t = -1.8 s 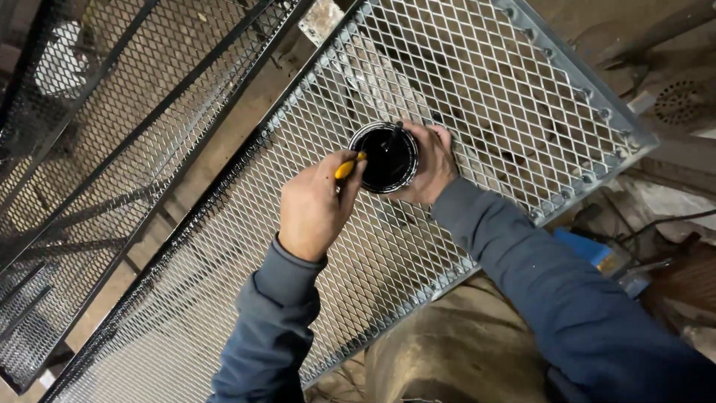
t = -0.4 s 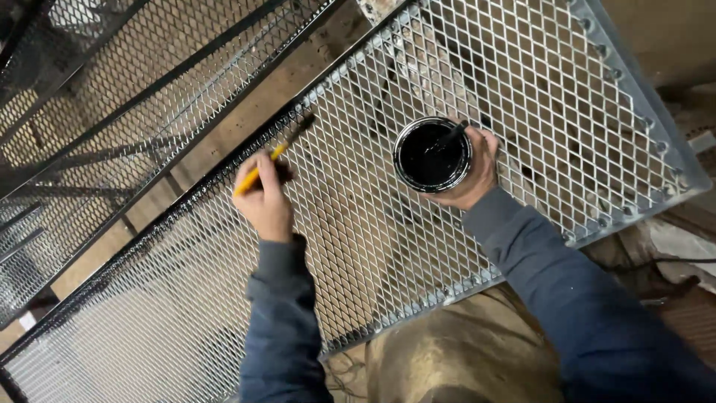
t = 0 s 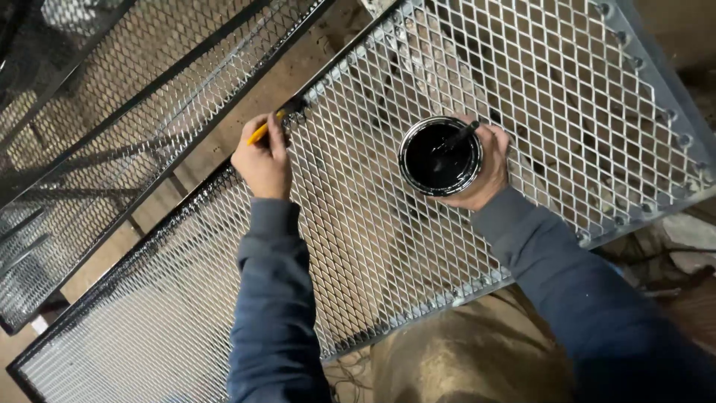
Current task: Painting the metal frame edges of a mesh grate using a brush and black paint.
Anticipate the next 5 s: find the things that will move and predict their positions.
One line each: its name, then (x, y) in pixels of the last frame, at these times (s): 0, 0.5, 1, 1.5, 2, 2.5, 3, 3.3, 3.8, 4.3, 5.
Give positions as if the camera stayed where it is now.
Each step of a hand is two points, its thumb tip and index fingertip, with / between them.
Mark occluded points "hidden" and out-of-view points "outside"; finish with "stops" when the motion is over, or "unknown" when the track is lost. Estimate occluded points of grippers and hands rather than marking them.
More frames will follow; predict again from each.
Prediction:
yellow-handled paintbrush: (277, 118) (280, 105) (334, 128) (419, 164) (415, 159) (352, 184) (274, 134) (295, 112) (303, 96) (305, 89) (290, 114)
open can of black paint with stir stick: (441, 157) (440, 151) (439, 155) (436, 156) (435, 157) (438, 158) (443, 159) (446, 158) (446, 163) (448, 157) (455, 156)
left hand: (275, 115)/(273, 114) (281, 101)/(277, 102) (318, 139)/(306, 128) (423, 181)/(418, 160) (420, 173)/(414, 154) (316, 183)/(333, 180) (269, 127)/(268, 139) (299, 109)/(292, 108) (311, 91)/(303, 90) (309, 82)/(303, 88) (283, 118)/(285, 113)
right hand: (421, 185)/(438, 130) (422, 186)/(434, 134) (423, 186)/(440, 130) (425, 186)/(458, 125) (421, 192)/(465, 124) (424, 193)/(461, 124) (423, 190)/(440, 136) (423, 188)/(439, 139) (427, 185)/(433, 144) (427, 185)/(436, 140) (431, 190)/(441, 139)

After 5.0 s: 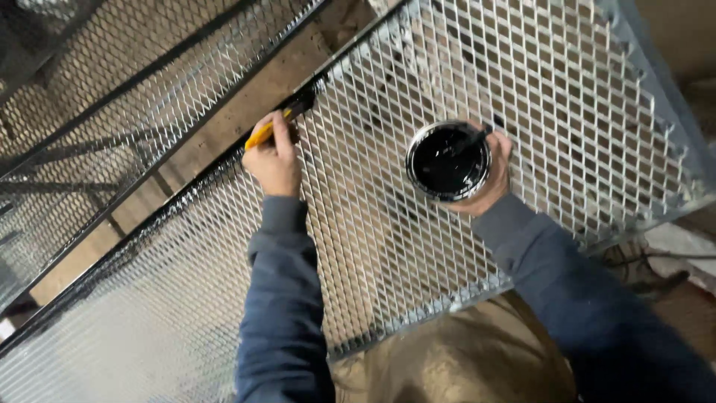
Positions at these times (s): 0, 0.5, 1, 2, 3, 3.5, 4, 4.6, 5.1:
yellow-handled paintbrush: (283, 118) (285, 123) (294, 136) (299, 117) (307, 75) (295, 106) (306, 121) (266, 166) (247, 176)
open can of black paint with stir stick: (449, 162) (439, 173) (434, 178) (435, 176) (440, 164) (437, 171) (428, 185) (412, 185) (412, 180)
left hand: (276, 121)/(277, 117) (288, 124)/(288, 121) (293, 143)/(284, 128) (304, 116)/(297, 108) (313, 71)/(307, 79) (299, 101)/(297, 98) (309, 123)/(302, 113) (276, 163)/(263, 149) (248, 167)/(246, 166)
right hand: (424, 196)/(435, 145) (424, 202)/(440, 146) (424, 203)/(441, 146) (421, 199)/(468, 142) (419, 198)/(437, 142) (421, 196)/(442, 142) (462, 176)/(472, 118) (430, 193)/(433, 144) (430, 193)/(432, 141)

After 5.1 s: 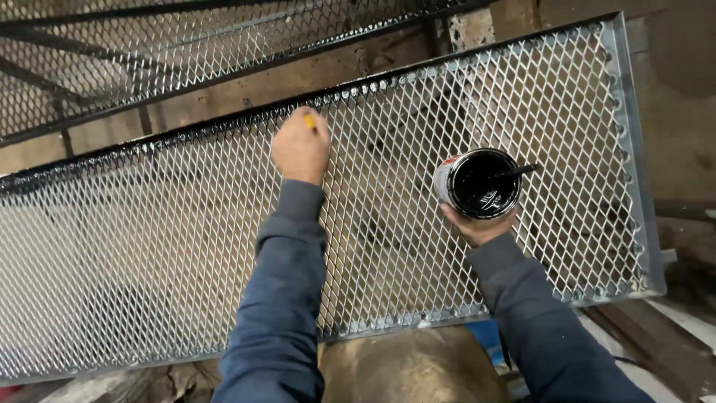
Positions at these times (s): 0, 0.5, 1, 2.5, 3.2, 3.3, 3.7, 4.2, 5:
yellow-handled paintbrush: (310, 119) (324, 106) (337, 105) (276, 322) (307, 313) (314, 312) (339, 272) (444, 211) (460, 168)
open can of black paint with stir stick: (479, 184) (484, 183) (484, 179) (463, 186) stops
left hand: (317, 111)/(313, 110) (330, 100)/(328, 95) (341, 102)/(336, 92) (278, 333)/(271, 313) (300, 329)/(300, 302) (305, 327)/(307, 302) (326, 288)/(321, 274) (421, 226)/(424, 209) (438, 182)/(442, 165)
right hand: (449, 216)/(470, 174) (511, 193)/(489, 166) (448, 206)/(470, 167) (437, 302)/(472, 270) outside unknown

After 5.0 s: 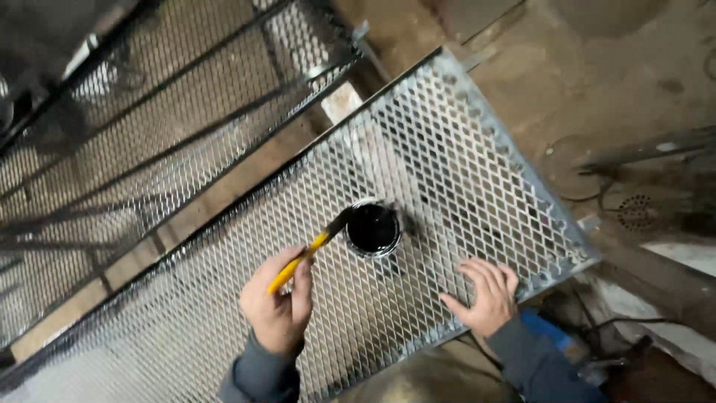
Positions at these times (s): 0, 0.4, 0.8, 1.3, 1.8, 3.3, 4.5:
yellow-handled paintbrush: (315, 244) (349, 227) (351, 215) (342, 218) (287, 217) (309, 140) (300, 152)
left hand: (303, 261)/(298, 250) (351, 232)/(346, 220) (355, 218)/(350, 208) (336, 221)/(336, 211) (252, 222)/(270, 218) (311, 142)/(305, 138) (299, 154)/(297, 152)

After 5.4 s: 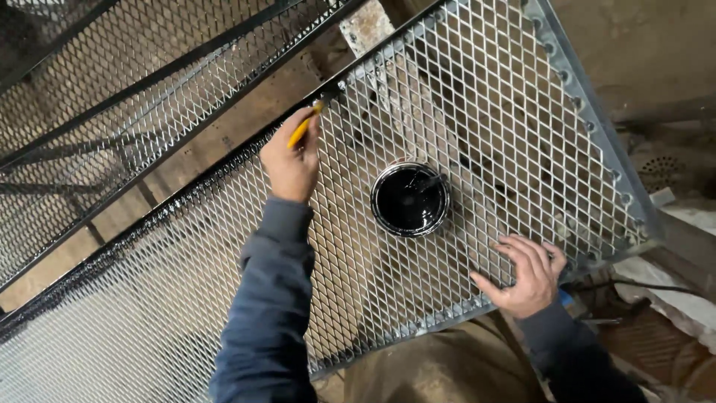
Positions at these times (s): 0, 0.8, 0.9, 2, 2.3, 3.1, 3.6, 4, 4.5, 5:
yellow-handled paintbrush: (313, 113) (292, 136) (283, 146) (298, 126) (297, 163) (392, 198) (383, 198) (331, 198) (336, 91) (350, 73)
left hand: (314, 122)/(309, 111) (295, 138)/(287, 128) (287, 144)/(280, 137) (295, 130)/(293, 125) (290, 175)/(284, 162) (394, 204)/(388, 196) (385, 203)/(381, 191) (308, 194)/(313, 198) (333, 96)/(331, 90) (354, 74)/(349, 69)

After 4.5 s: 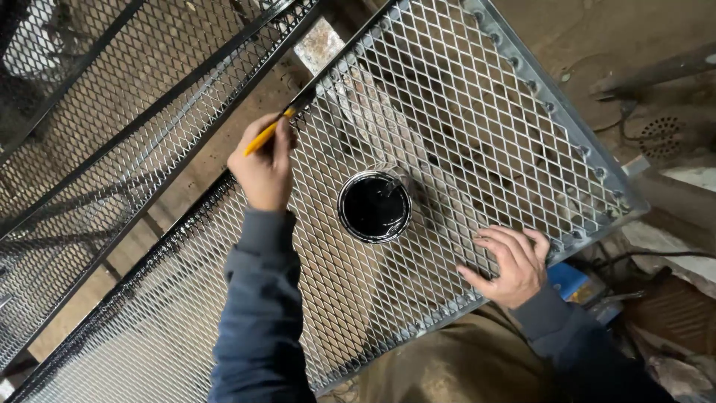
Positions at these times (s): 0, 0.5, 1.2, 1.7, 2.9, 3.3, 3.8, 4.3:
yellow-handled paintbrush: (284, 116) (294, 97) (312, 75) (302, 96) (288, 112) (294, 127) (266, 150) (276, 115)
left hand: (282, 122)/(280, 116) (298, 97)/(292, 93) (322, 73)/(313, 75) (307, 89)/(301, 88) (288, 112)/(286, 109) (301, 120)/(295, 106) (272, 144)/(264, 134) (278, 102)/(277, 102)

